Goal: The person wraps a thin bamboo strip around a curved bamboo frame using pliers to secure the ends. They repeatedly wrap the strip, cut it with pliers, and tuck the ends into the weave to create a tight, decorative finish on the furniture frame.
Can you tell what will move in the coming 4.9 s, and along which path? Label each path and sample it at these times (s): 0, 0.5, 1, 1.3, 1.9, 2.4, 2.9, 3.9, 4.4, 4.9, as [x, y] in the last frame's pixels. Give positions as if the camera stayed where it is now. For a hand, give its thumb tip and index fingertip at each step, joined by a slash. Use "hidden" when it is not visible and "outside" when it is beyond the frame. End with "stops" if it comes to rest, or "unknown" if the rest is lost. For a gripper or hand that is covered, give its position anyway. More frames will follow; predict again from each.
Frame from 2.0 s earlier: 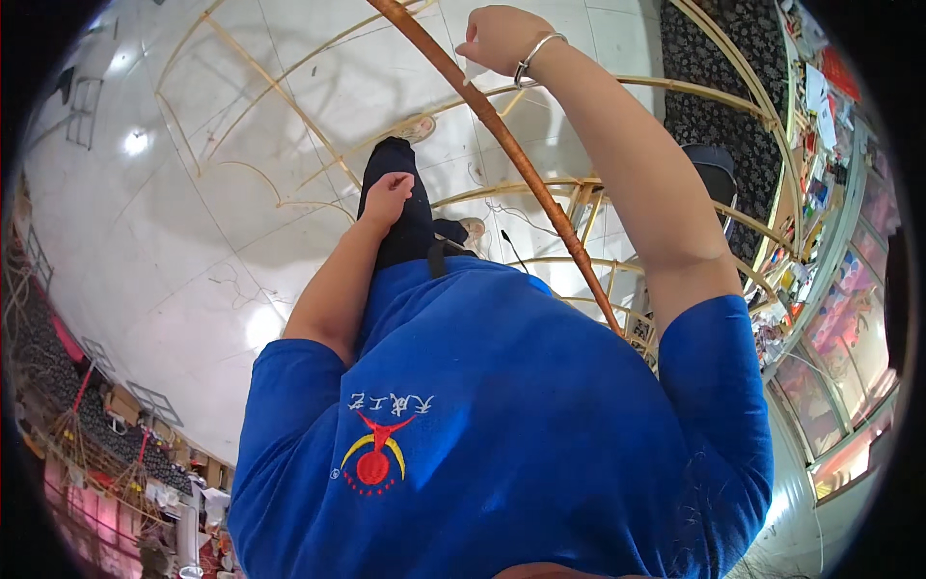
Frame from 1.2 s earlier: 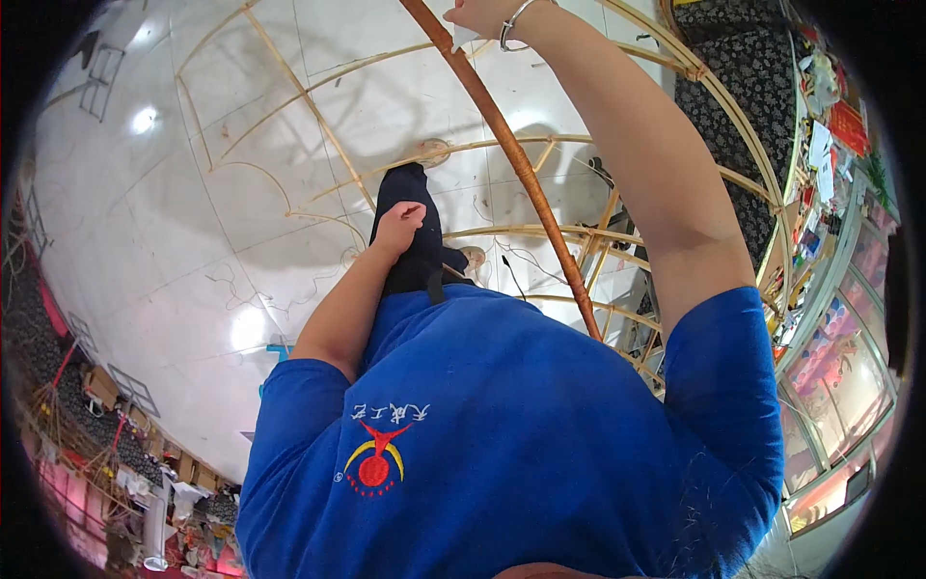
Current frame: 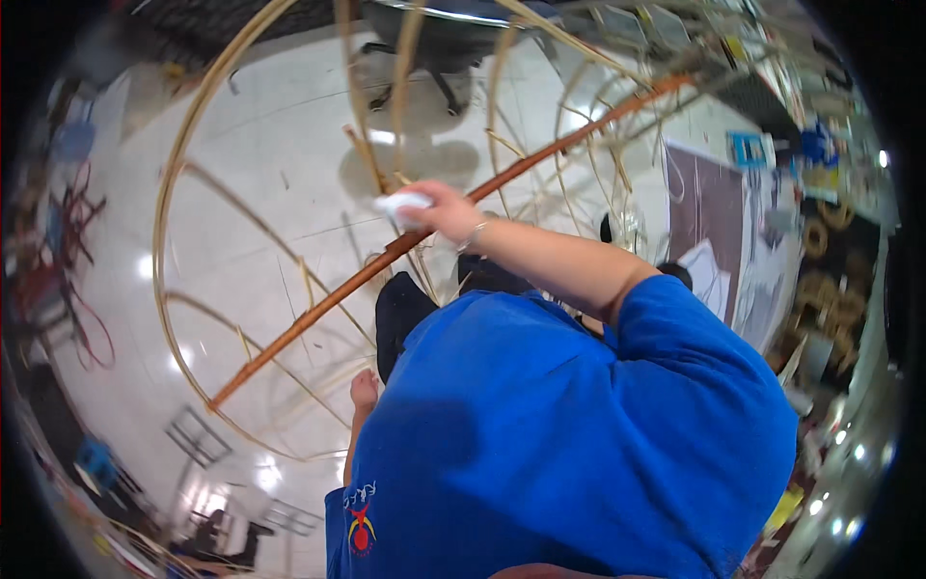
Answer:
small white glue bottle: [405, 206] [516, 183] [542, 170] [558, 160] [588, 144] [582, 146] [606, 170] [610, 176] [729, 85] [738, 46]
curved bamboo frame with brown wrapped pole: [434, 226] [434, 226] [434, 226] [434, 226] [434, 226] [434, 226] [469, 182] [498, 172] [501, 151] [498, 161]
left hand: [368, 372]/[371, 371] [369, 318]/[368, 320] [356, 329]/[354, 331] [366, 312]/[366, 313] [373, 313]/[370, 318] [386, 292]/[379, 301] [506, 178]/[497, 178] [542, 146]/[544, 152] [529, 137]/[530, 143] [412, 186]/[410, 188]
right hand: [400, 212]/[396, 198] [528, 197]/[521, 183] [551, 184]/[545, 173] unknown

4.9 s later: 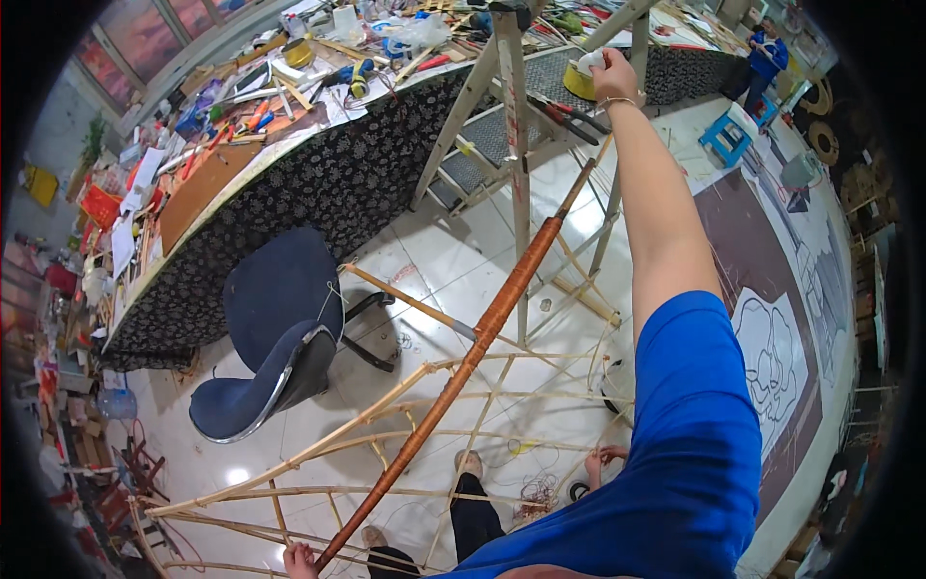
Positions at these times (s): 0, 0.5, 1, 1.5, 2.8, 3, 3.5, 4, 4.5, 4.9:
red and black handled pliers: [564, 116] [548, 114] [612, 160] [471, 490] [379, 526] [377, 525] [383, 530] [418, 549] [397, 540] [411, 505]
curved bamboo frame with brown wrapped pole: [422, 431] [420, 412] [410, 448] [426, 468] [483, 513] [485, 515] [479, 516] [385, 493] [338, 489] [405, 488]
left hand: [294, 546]/[297, 544] [307, 553]/[307, 551] [326, 525]/[326, 526] [369, 475]/[384, 475] [381, 500]/[397, 510] [386, 500]/[400, 511] [384, 500]/[393, 512] [366, 499]/[383, 504] [359, 495]/[378, 497] [379, 517]/[374, 497]
right hand: [590, 65]/[597, 52] [558, 127]/[566, 104] [600, 182]/[598, 167] [487, 508]/[472, 485] [380, 546]/[390, 521] [375, 543]/[390, 523] [380, 545]/[394, 532] [418, 568]/[420, 545] [398, 557]/[401, 533] [425, 515]/[413, 494]

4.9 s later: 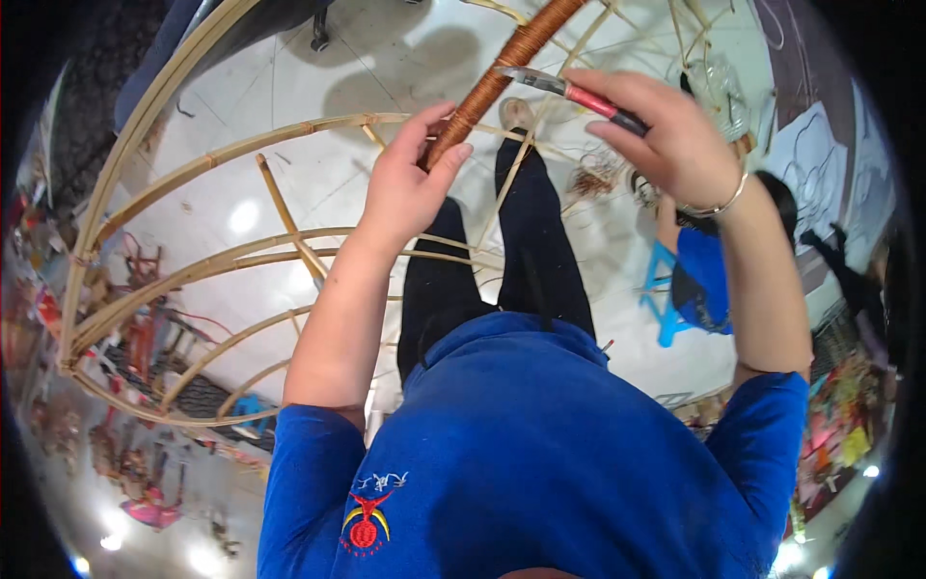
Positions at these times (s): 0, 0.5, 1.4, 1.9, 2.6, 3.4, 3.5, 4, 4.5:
red and black handled pliers: [582, 97] [490, 60] [509, 72] [518, 79] [490, 220] [489, 212] [531, 178] [489, 78] [493, 71]
curved bamboo frame with brown wrapped pole: [446, 142] [457, 154] [455, 161] [467, 170] [470, 158] [461, 175] [455, 170] [456, 165] [470, 171]
left hand: [467, 150]/[452, 112] [482, 151]/[468, 124] [500, 155]/[472, 126] [498, 158]/[476, 124] [470, 125]/[495, 126] [486, 164]/[477, 125] [494, 157]/[475, 117] [505, 143]/[480, 117] [513, 160]/[479, 118]
right hand: [599, 126]/[578, 78] [539, 27]/[476, 37] [543, 37]/[510, 33] [559, 60]/[511, 58] [461, 253]/[469, 222] [465, 238]/[471, 220] [500, 237]/[521, 202] [558, 50]/[520, 41] [513, 41]/[510, 42]

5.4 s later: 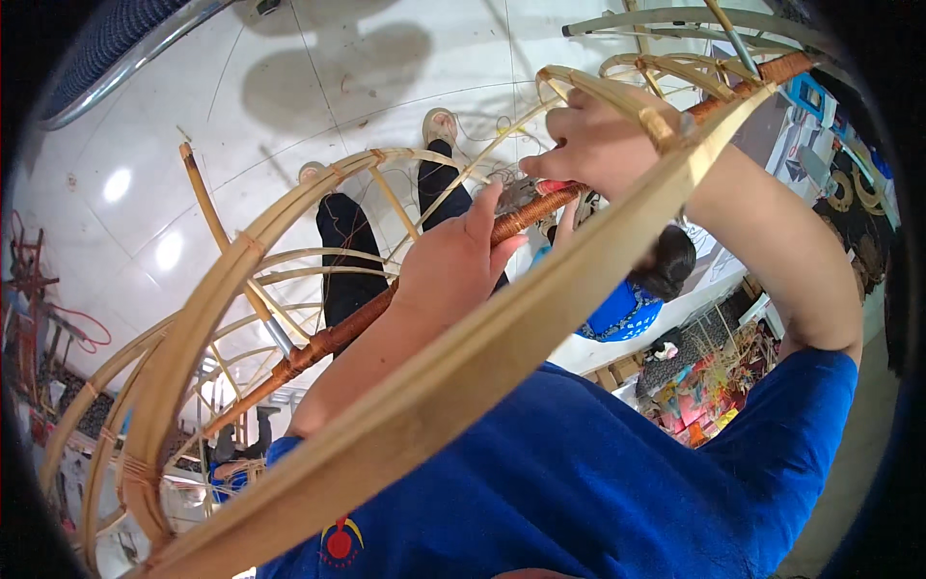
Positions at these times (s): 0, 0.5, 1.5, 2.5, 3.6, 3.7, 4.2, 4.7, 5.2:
red and black handled pliers: [541, 187] [595, 188] [577, 177] [569, 266] [473, 314] [420, 322] [358, 314] [359, 305] [356, 299]
curved bamboo frame with brown wrapped pole: [470, 243] [471, 246] [476, 247] [485, 175] [357, 267] [354, 254] stops
left hand: [517, 241]/[490, 196] [520, 245]/[494, 212] [532, 247]/[510, 211] [507, 212]/[490, 191] [275, 350]/[275, 340] [318, 351]/[316, 338] [326, 335]/[330, 318] [327, 335]/[338, 325] [323, 336]/[336, 327]
right hand: [567, 168]/[566, 155] [632, 187]/[611, 165] [626, 183]/[615, 162] [565, 284]/[556, 253] [476, 336]/[463, 310] [443, 344]/[412, 326] [403, 330]/[374, 311] [387, 307]/[364, 302] [375, 305]/[368, 299]

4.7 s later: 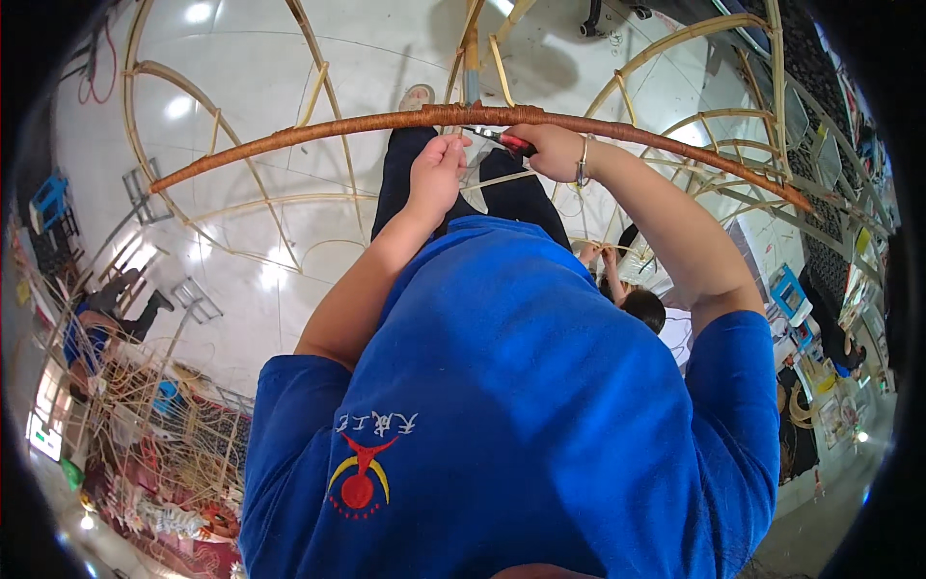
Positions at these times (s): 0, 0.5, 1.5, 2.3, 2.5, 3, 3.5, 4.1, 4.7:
red and black handled pliers: [508, 142] [506, 138] [501, 143] [601, 323] [628, 422] [630, 365] [600, 379] [587, 381] [672, 254]
curved bamboo frame with brown wrapped pole: [521, 116] [521, 116] [521, 116] [521, 116] [521, 116] [521, 116] [521, 116] [521, 116] [571, 106]
thin brown binding strip offcut: [460, 138] [458, 137] [450, 138] [610, 207] [575, 205] [631, 280] hidden hidden hidden
left hand: [458, 141]/[470, 145] [459, 138]/[473, 142] [451, 149]/[460, 154] [632, 200]/[638, 193] [603, 182]/[608, 176] [669, 252]/[661, 250] [568, 269]/[587, 254] [534, 107]/[551, 92] [529, 122]/[525, 101]
right hand: [535, 156]/[510, 145] [522, 151]/[509, 148] [526, 162]/[511, 150] [580, 319]/[588, 310] [621, 405]/[624, 404] [623, 358]/[627, 352] [597, 370]/[604, 367] [582, 375]/[587, 368] [659, 258]/[667, 244]

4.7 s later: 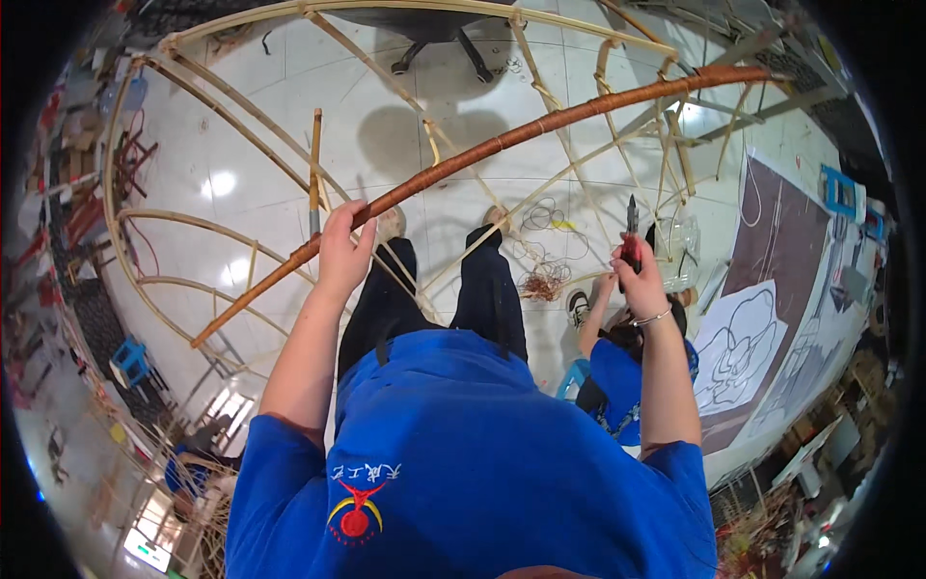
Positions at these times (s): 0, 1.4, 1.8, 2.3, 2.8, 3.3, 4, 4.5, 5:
red and black handled pliers: [631, 246] [505, 132] [511, 133] [526, 105] [599, 207] [582, 226] [599, 195] [592, 157] [527, 136]
curved bamboo frame with brown wrapped pole: [434, 174] [497, 206] [500, 204] [498, 201] [501, 188] [499, 185] [509, 178] [500, 191] [488, 201]
left hand: [372, 222]/[365, 207] [508, 175]/[506, 174] [510, 176]/[512, 167] [509, 179]/[513, 160] [506, 176]/[508, 155] [505, 176]/[506, 149] [530, 165]/[539, 137] [541, 139]/[547, 154] [534, 154]/[541, 178]
right hand: [616, 261]/[620, 239] [536, 127]/[533, 120] [537, 122]/[545, 122] [552, 111]/[531, 99] [586, 223]/[593, 210] [568, 240]/[578, 227] [586, 214]/[595, 195] [589, 178]/[590, 149] [538, 141]/[515, 128]

